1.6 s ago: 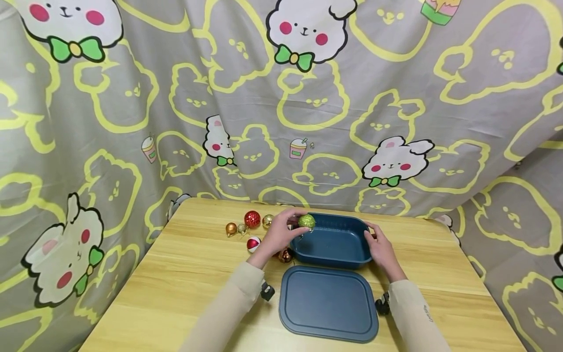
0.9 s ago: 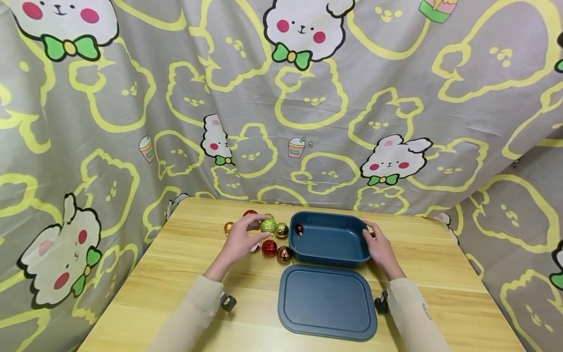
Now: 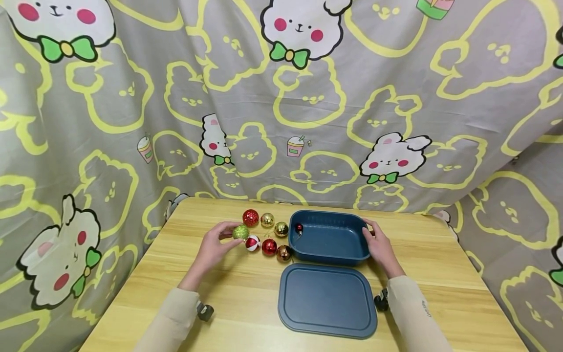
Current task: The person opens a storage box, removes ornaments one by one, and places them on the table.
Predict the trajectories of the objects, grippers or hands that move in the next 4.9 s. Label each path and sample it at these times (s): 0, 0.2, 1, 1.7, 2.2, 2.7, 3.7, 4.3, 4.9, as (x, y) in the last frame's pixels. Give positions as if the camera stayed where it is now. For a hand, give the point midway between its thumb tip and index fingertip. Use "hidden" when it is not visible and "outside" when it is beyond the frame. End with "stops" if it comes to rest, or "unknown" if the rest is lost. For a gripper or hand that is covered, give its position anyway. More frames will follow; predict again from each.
green glitter ball ornament: (241, 233) (238, 234) (234, 243) (236, 246) (238, 247) (238, 249) hidden (239, 249) (239, 249)
small dark red ball ornament: (299, 228) (299, 228) (299, 228) (299, 228) (299, 228) (299, 228) (299, 228) (299, 228) (326, 211)
left hand: (240, 234) (238, 235) (233, 244) (235, 247) (237, 247) (237, 246) (261, 235) (303, 223) (328, 217)

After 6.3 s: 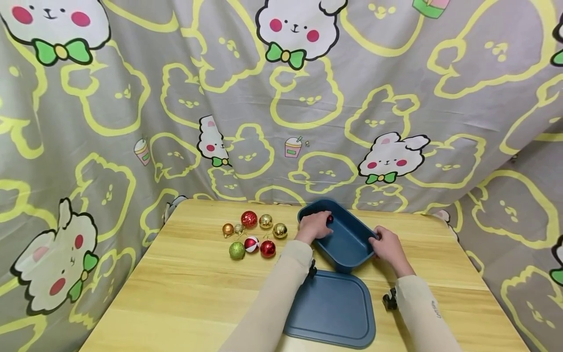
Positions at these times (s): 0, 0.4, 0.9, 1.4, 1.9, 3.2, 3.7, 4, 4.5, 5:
small dark red ball ornament: (330, 219) (335, 230) (332, 232) (333, 224) (331, 216) (321, 210) (307, 212) (297, 212) (269, 215) (248, 220)
left hand: (334, 223) (336, 231) (339, 237) (339, 227) (336, 220) (327, 213) (316, 215) (303, 218) (275, 221) (249, 227)

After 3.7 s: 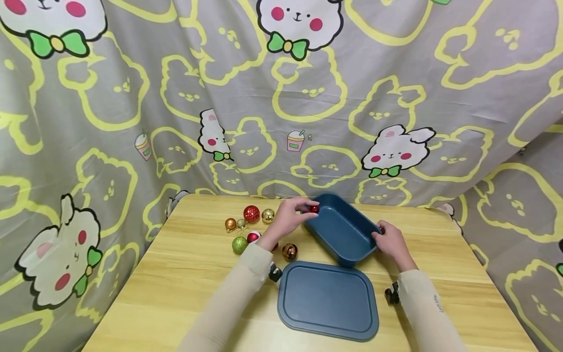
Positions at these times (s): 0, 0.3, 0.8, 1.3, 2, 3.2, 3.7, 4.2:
small dark red ball ornament: (314, 209) (301, 211) (273, 213) (248, 220) (230, 226) (224, 239) (227, 242) (228, 243)
left hand: (319, 210) (306, 213) (277, 216) (252, 222) (231, 228) (224, 241) (227, 244) (229, 245)

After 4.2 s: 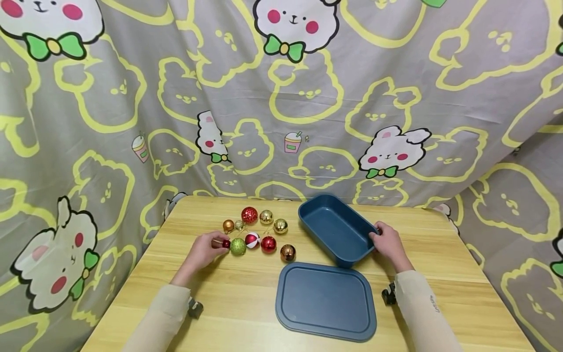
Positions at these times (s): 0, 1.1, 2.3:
left hand: (226, 247) (227, 247) (220, 231)
right hand: (374, 236) (374, 235) (367, 225)

